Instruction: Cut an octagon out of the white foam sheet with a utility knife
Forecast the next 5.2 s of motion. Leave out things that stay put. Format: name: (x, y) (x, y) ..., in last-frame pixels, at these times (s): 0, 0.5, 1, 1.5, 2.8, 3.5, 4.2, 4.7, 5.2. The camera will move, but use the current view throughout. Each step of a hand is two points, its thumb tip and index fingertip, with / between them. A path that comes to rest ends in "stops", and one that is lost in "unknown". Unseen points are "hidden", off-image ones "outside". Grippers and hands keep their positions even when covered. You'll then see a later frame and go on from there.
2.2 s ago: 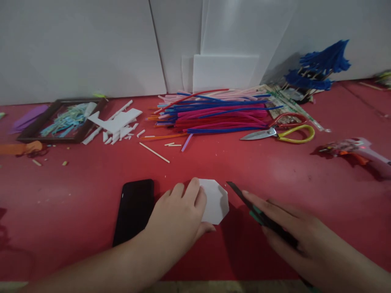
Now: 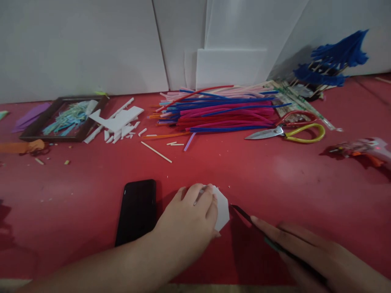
white foam octagon: (213, 209) (204, 216) (204, 216) (204, 216) (204, 216) (204, 216) (204, 216) (185, 198) (205, 199)
green and black utility knife: (285, 253) (265, 217) (276, 214) (290, 205) (287, 206) (293, 207) (298, 202) (301, 199) (292, 202)
left hand: (215, 230)/(215, 196) (218, 218)/(202, 185) (222, 178)/(218, 188) (213, 184)/(222, 190) (222, 182)/(229, 189) (144, 115)/(147, 117) (222, 237)/(207, 183) (211, 249)/(241, 214) (200, 244)/(222, 203)
right hand: (283, 247)/(249, 216) (254, 211)/(228, 189) (262, 204)/(240, 178) (277, 184)/(256, 159) (270, 191)/(252, 162) (274, 186)/(252, 158) unknown

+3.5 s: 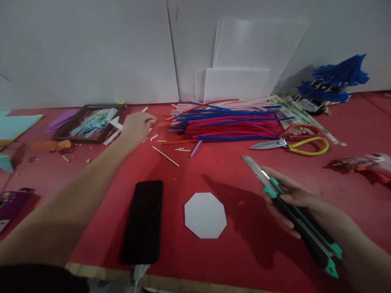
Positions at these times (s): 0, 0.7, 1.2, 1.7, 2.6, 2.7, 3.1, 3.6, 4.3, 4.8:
white foam octagon: (205, 215) (205, 215) (190, 197) (208, 200) (210, 200) (212, 200) (212, 201) (212, 201) (212, 201) (208, 202)
green and black utility knife: (293, 215) (298, 211) (301, 208) (292, 210) (247, 218) (246, 218) (247, 219) (246, 220) (265, 242) hidden
thin white foam strip: hidden hidden hidden hidden hidden hidden hidden hidden (228, 193) (244, 180)
left hand: (157, 122)/(159, 123) (223, 239)/(211, 187) (212, 249)/(242, 217) (202, 244)/(225, 207) (211, 212)/(219, 196) (213, 214)/(219, 198) (214, 215)/(219, 200) (211, 208)/(220, 198) (210, 217)/(221, 197) (210, 232)/(198, 173)

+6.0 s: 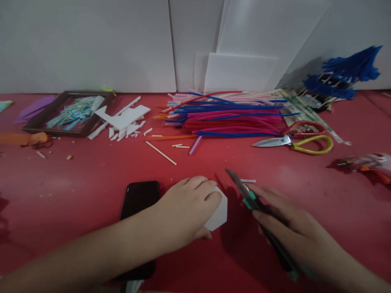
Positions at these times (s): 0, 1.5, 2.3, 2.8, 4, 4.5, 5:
green and black utility knife: (266, 224) (256, 227) (256, 229) (255, 227) (256, 229) (280, 257) (291, 236)
thin white foam strip: hidden hidden hidden hidden hidden (239, 207) (255, 191)
left hand: (205, 235)/(216, 200) (208, 230)/(216, 205) (205, 218)/(217, 208) (207, 220)/(216, 207) (204, 225)/(215, 208) (208, 227)/(219, 206) (204, 229)/(198, 190)
right hand: (254, 205)/(239, 189) (253, 223)/(227, 200) (254, 223)/(225, 201) (254, 221)/(222, 198) (257, 226)/(223, 201) (277, 251)/(243, 220) (280, 229)/(257, 200)

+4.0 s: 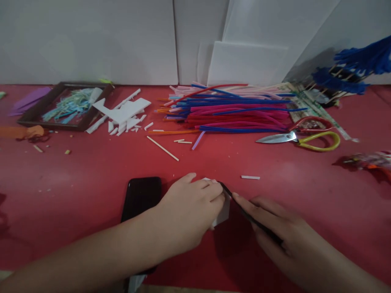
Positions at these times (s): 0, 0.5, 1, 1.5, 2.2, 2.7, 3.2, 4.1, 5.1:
green and black utility knife: (260, 225) (284, 253) (296, 232) (262, 221) (260, 219) (260, 219) (261, 220) (262, 221) (275, 234)
thin white foam strip: hidden (242, 203) (259, 187) stops
left hand: (206, 220)/(218, 204) (211, 222)/(222, 202) (207, 224)/(201, 186) (218, 229)/(223, 193) (215, 216)/(224, 197) (221, 217)/(225, 195) stops
right hand: (260, 222)/(227, 197) (280, 246)/(246, 216) (284, 225)/(261, 196) (257, 213)/(233, 190) (260, 214)/(228, 190) (258, 214)/(226, 187) (258, 214)/(226, 188) (260, 215)/(225, 187) (274, 228)/(238, 205)

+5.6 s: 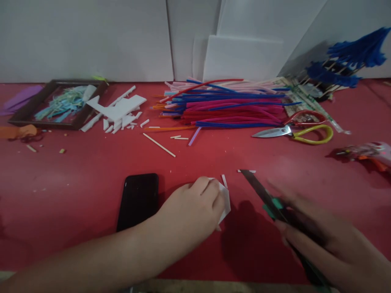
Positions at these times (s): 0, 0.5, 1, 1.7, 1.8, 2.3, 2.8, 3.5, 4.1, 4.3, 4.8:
white foam octagon: (214, 201) (212, 204) (225, 172) (226, 170) (226, 167) (229, 169) (232, 160) (221, 180) (230, 164) (225, 159) (219, 164)
green and black utility knife: (287, 229) (267, 201) (269, 193) (262, 187) (266, 187) (267, 187) (269, 180) (263, 189) (271, 182) (268, 185) (267, 186)
thin white foam strip: (224, 181) (234, 174) hidden hidden hidden hidden hidden (243, 166) stops
left hand: (210, 222)/(220, 191) (200, 236)/(217, 188) (224, 198)/(221, 154) (217, 165)/(210, 152) (215, 161)/(210, 149) (213, 164)/(209, 155) (200, 153)/(200, 151) (212, 164)/(214, 153) (214, 171)/(208, 154) (206, 163)/(205, 146) (202, 155)/(205, 143)
right hand: (273, 215)/(255, 186) (243, 179)/(235, 170) (253, 173)/(255, 175) (243, 173)/(249, 170) (246, 170)/(252, 168) (248, 173)/(252, 166) (248, 166)/(257, 163) (246, 171)/(247, 168) (251, 166)/(259, 163) (248, 169)/(255, 165) (252, 168)/(254, 165)

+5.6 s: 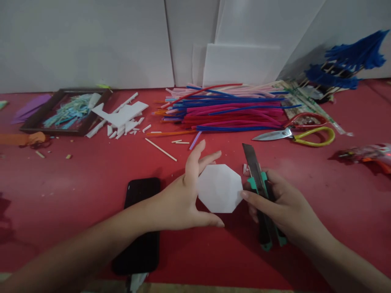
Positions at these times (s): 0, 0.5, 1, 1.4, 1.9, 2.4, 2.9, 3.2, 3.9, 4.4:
white foam octagon: (220, 188) (212, 195) (214, 197) stops
green and black utility knife: (263, 199) (267, 215) (263, 225) (259, 222) (260, 221) (259, 219) (259, 218) (258, 218) (257, 216) (257, 213)
left hand: (229, 228)/(207, 138) (218, 233)/(215, 169) (228, 240)/(222, 185) (210, 217)/(219, 190) (199, 216)/(215, 170) (200, 207)/(211, 185) (206, 212)/(215, 192) (205, 202)/(219, 190) (210, 218)/(219, 189) (215, 218)/(219, 192)
right hand: (239, 186)/(245, 179) (253, 200)/(246, 183) (253, 216)/(237, 196) (247, 213)/(230, 196) (249, 211)/(232, 195) (250, 211)/(232, 195) (249, 211)/(231, 196) (246, 211)/(232, 192) (246, 207)/(228, 193) (245, 207)/(225, 190)

